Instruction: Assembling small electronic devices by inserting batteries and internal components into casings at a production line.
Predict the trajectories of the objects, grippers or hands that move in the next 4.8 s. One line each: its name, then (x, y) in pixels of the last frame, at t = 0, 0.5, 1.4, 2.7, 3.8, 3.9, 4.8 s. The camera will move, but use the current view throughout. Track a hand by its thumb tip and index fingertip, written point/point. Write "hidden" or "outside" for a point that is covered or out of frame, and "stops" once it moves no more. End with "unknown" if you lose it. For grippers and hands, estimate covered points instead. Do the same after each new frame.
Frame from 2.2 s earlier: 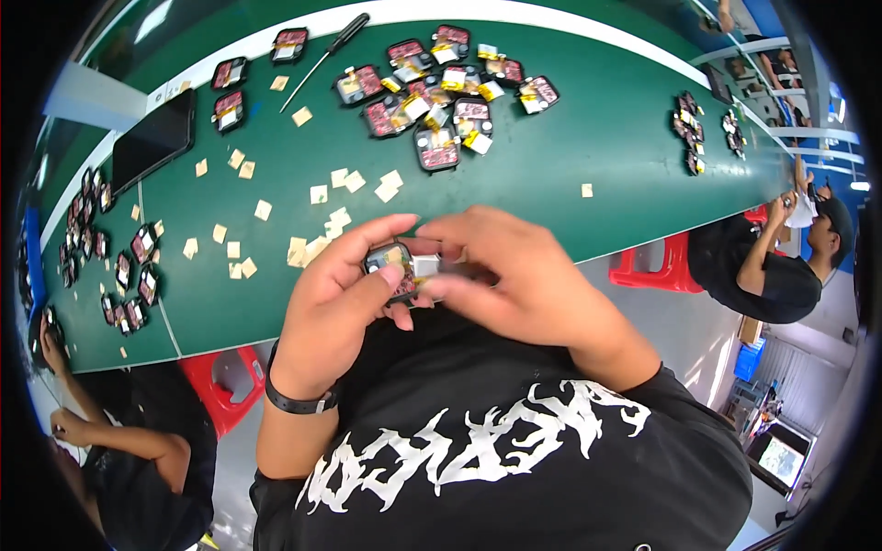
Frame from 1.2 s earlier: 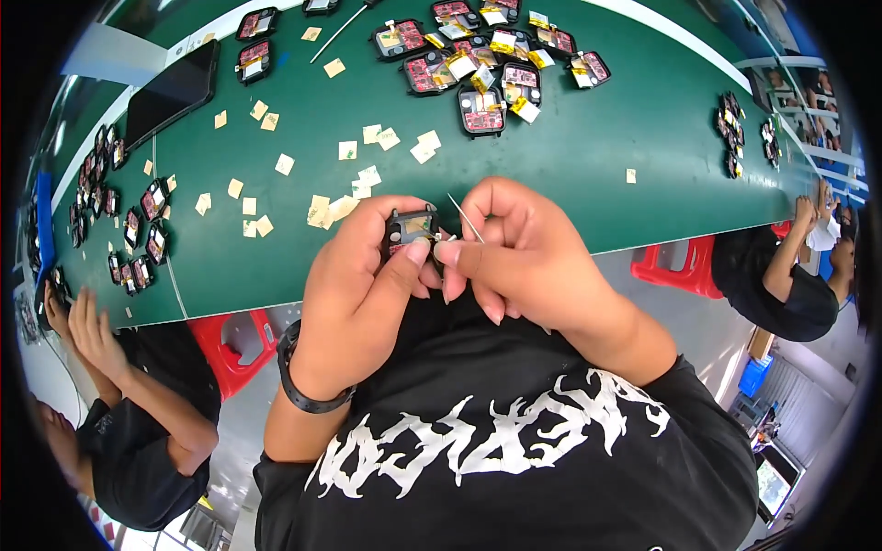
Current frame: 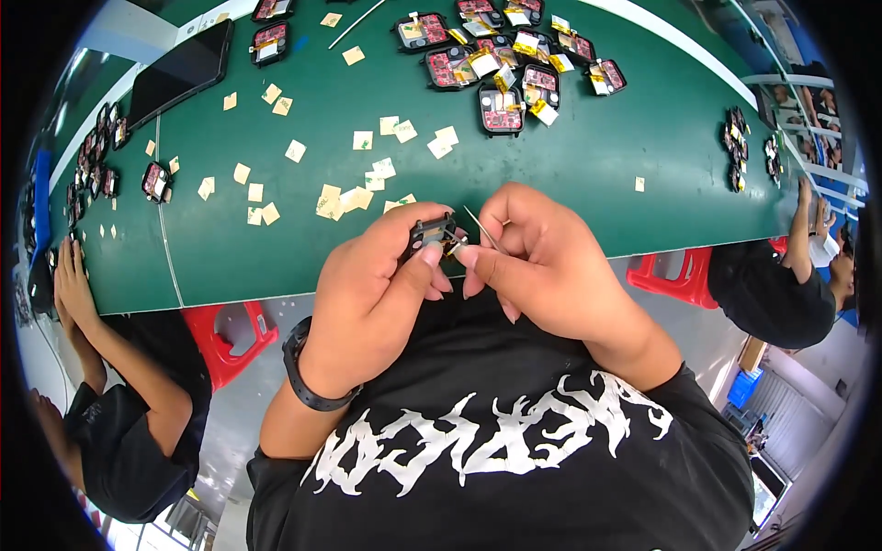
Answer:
metal tweezers: (485, 233) (481, 244) (475, 247) (494, 226) (482, 202) (484, 200) (495, 209)
small beige adhesive backing square: (434, 234) (435, 235) (432, 227) (445, 202) (437, 180) (441, 178) (467, 167)
left hand: (429, 253)/(440, 218) (429, 249)/(445, 219) (424, 239)/(441, 215) (436, 246)/(450, 229) (420, 269)/(432, 193) (420, 268)/(430, 193) (396, 253)/(416, 214)
right hand: (468, 251)/(488, 247) (474, 248)/(489, 240) (466, 254)/(486, 243) (460, 240)/(457, 224) (434, 237)/(448, 229) (435, 238)/(449, 231) (446, 246)/(451, 226)

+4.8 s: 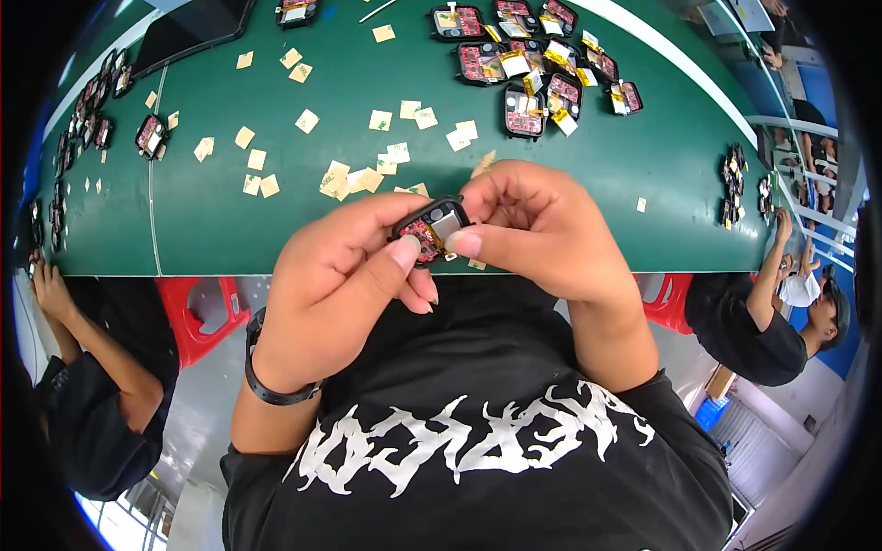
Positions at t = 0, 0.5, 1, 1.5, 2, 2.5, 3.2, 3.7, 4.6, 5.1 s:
black device casing with red circuit board and battery: (430, 230) (191, 176) (156, 172) stops
black device casing with red circuit board and battery: (524, 113) (522, 113) (522, 110) (409, 198) (427, 211) (435, 209) stops
metal tweezers: (507, 209) (560, 139) (548, 193) (526, 210) hidden hidden (493, 208) (506, 206) (498, 219) (499, 215)
small beige adhesive backing square: (484, 164) (537, 113) (520, 196) (510, 197) (506, 197) (503, 197) (474, 166) stops
left hand: (404, 242)/(426, 204) (180, 176)/(188, 167) (339, 186)/(328, 131) (408, 206)/(431, 172) (439, 223)/(446, 193) (443, 225)/(444, 189) (440, 222)/(442, 184) (440, 222)/(445, 188) (428, 214)/(447, 197) (430, 220)/(449, 198)
right hand: (454, 241)/(460, 221) (526, 149)/(547, 99) (529, 160)/(532, 131) (520, 224)/(530, 214) (477, 215)/(523, 247) (512, 207)/(527, 242) (497, 229)/(511, 212) (511, 232)/(534, 214) (488, 233)/(510, 198) (475, 219)/(478, 209)

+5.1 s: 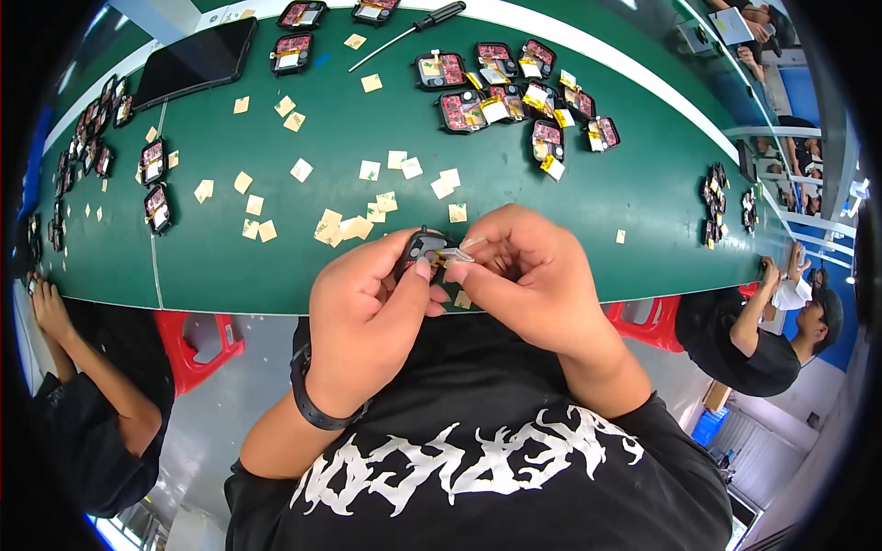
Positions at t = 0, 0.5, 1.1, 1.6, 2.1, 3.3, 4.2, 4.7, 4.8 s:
black device casing with red circuit board and battery: (422, 255) (426, 257) (434, 264) (417, 253) (210, 237) (160, 286) (201, 307) (253, 324) (263, 326)
metal tweezers: (482, 258) (503, 254) (501, 226) (494, 228) (505, 177) (365, 319) (336, 332) (343, 318) (341, 324)
small beige adhesive backing square: hidden (469, 237) (466, 203) (456, 200) (481, 151) (339, 323) hidden hidden hidden
left hand: (419, 263)/(436, 242) (426, 268)/(447, 247) (431, 272)/(447, 249) (426, 262)/(426, 226) (224, 243)/(220, 210) (184, 293)/(203, 236) (218, 305)/(246, 249) (262, 319)/(295, 262) (269, 320)/(305, 265)
right hand: (460, 262)/(463, 252) (462, 259)/(461, 253) (458, 256)/(470, 244) (435, 252)/(458, 255) (482, 177)/(489, 151) (343, 333)/(365, 304) (363, 319)/(328, 298) (412, 334)/(370, 304) (408, 334)/(370, 308)

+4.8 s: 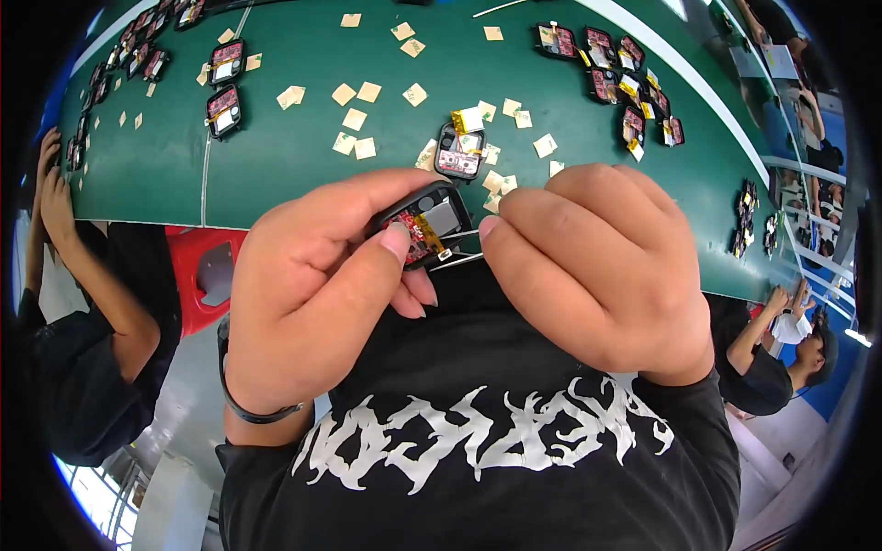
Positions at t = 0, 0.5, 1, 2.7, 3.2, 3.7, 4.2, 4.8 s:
black device casing with red circuit board and battery: (422, 223) (466, 244) (483, 246) (303, 201) (168, 133) (160, 128) stops
black device casing with red circuit board and battery: (459, 150) (459, 150) (459, 150) (447, 150) (425, 151) (421, 179) (478, 180) (480, 166)
metal tweezers: (466, 247) (493, 276) (504, 279) (514, 165) (477, 182) (471, 237) (537, 208) (522, 198)
left hand: (387, 231)/(430, 181) (429, 236)/(464, 197) (448, 239)/(480, 205) (291, 234)/(324, 158) (166, 142)/(169, 120) (401, 186)/(420, 140) (469, 198)/(482, 156) (461, 180)/(469, 134)
right hand: (528, 267)/(515, 231) (538, 280)/(534, 256) (555, 291)/(546, 261) (475, 197)/(495, 112) (466, 190)/(454, 98) (445, 232)/(455, 135) (510, 204)/(515, 176) (513, 191)/(516, 198)

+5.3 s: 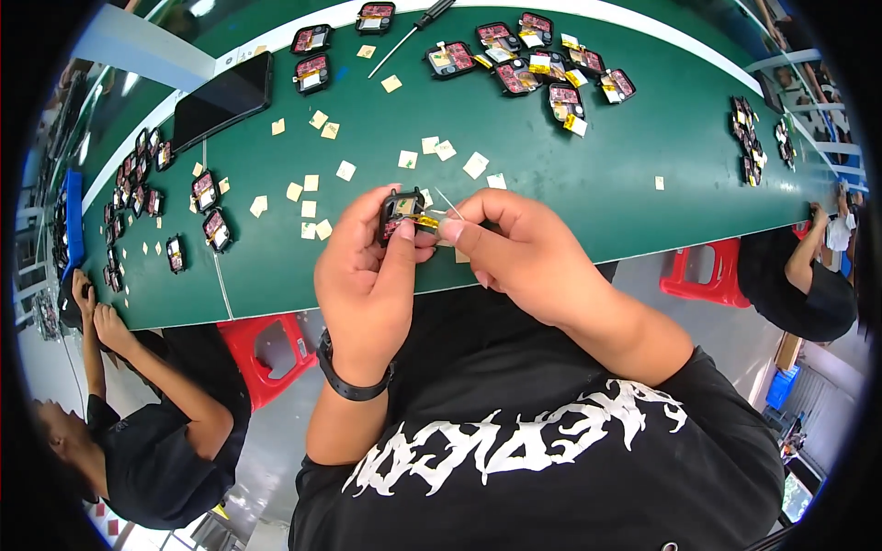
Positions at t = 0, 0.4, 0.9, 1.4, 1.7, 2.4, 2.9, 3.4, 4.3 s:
black device casing with red circuit board and battery: (402, 218) (397, 220) (395, 221) (394, 219) (396, 223) (397, 224) (391, 225) (399, 225) (388, 228)
metal tweezers: (456, 214) (450, 215) (449, 215) (453, 215) (450, 218) (439, 205) (445, 216) (440, 199) (433, 187)
small beige adhesive backing square: (404, 208) (401, 212) (398, 216) (396, 214) (401, 215) (408, 183) (404, 205) (397, 188) (390, 173)
left hand: (408, 227)/(396, 185) (404, 230)/(392, 193) (395, 233)/(382, 200) (395, 233)/(381, 198) (395, 233)/(385, 197) (392, 228)/(391, 196) stops
right hand: (448, 224)/(453, 246) (438, 224)/(452, 245) (436, 222)/(453, 241) (441, 226)/(458, 244) (439, 226)/(459, 245) (433, 217)/(427, 214) (417, 230)/(431, 219) (416, 220)/(433, 226) (408, 224)/(429, 227)

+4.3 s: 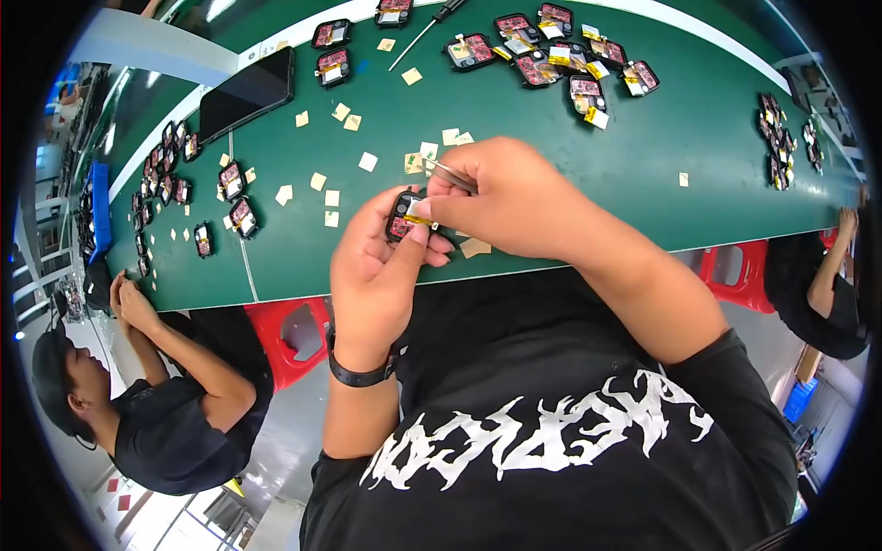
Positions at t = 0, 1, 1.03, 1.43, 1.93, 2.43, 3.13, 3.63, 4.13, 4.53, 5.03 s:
black device casing with red circuit board and battery: (411, 216) (442, 226) (442, 225) (431, 235) (448, 257) (469, 276) (479, 297) (481, 308) (447, 277) (378, 260) (354, 251)
metal tweezers: (456, 178) (484, 251) (483, 252) (530, 240) (509, 271) (499, 295) (501, 320) (502, 332) (512, 285) (640, 140) (624, 126)
small beige adhesive backing square: (413, 163) (462, 259) (460, 261) (508, 248) hidden hidden hidden hidden hidden hidden hidden
left hand: (421, 227)/(418, 186) (416, 224)/(443, 197) (416, 224)/(444, 197) (394, 223)/(435, 201) (403, 250)/(445, 216) (430, 269)/(467, 233) (453, 285)/(484, 259) (458, 296)/(487, 272) (445, 289)/(446, 242) (375, 272)/(374, 231) (339, 280)/(335, 209)
right hand: (430, 213)/(451, 217) (486, 227)/(467, 221) (486, 227)/(467, 221) (509, 251)/(544, 226) (549, 266)/(530, 253) (544, 290)/(525, 270) (553, 313)/(530, 294) (547, 322)/(531, 310) (560, 284)/(544, 274) (615, 147)/(632, 123) (581, 116)/(609, 102)

